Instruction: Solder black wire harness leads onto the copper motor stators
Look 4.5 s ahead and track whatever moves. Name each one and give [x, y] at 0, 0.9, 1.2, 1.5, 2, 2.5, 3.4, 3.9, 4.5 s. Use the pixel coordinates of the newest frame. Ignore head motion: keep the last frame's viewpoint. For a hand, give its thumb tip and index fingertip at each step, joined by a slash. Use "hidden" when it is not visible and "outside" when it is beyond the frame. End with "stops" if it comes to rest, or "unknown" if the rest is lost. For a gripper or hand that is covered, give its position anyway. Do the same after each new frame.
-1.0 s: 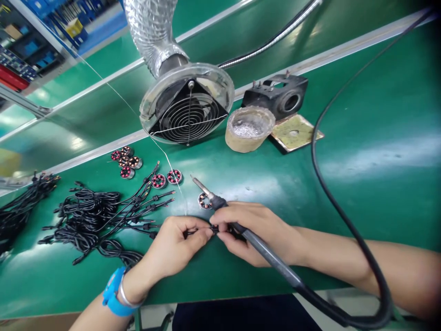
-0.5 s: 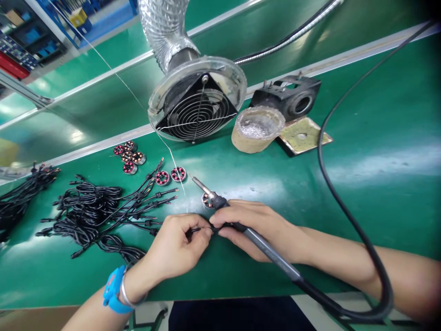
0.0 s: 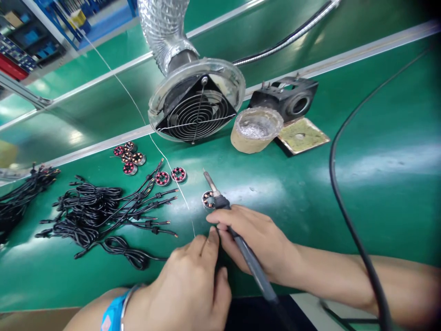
soldering iron: [238, 239] [241, 211] [244, 213] [243, 216] [253, 205] [255, 205] [244, 221] [247, 217] [241, 208]
black wire harness with attached stator: [189, 260] [199, 264] stops
copper motor stator: [209, 200] [216, 208] [219, 208] [221, 211] [222, 207] [225, 206] [224, 218] [227, 218] [225, 211]
thin silver solder wire: [169, 165] [149, 172] [144, 164] [155, 164] [165, 161] [167, 158] [170, 147] [155, 156] [96, 153]
left hand: [217, 271]/[222, 237] [205, 208]/[201, 218] [203, 205]/[194, 215] [214, 215]/[201, 224] [212, 219]/[205, 216] [209, 213]/[209, 210] [198, 210]/[191, 220] [219, 232]/[210, 239] [124, 197]/[128, 198]
right hand: [230, 230]/[212, 221] [221, 214]/[211, 197] [225, 211]/[214, 200] [225, 214]/[217, 205] [220, 219]/[224, 193] [221, 218]/[226, 190] [229, 221]/[217, 210] [230, 220]/[219, 206] [227, 216]/[217, 197]

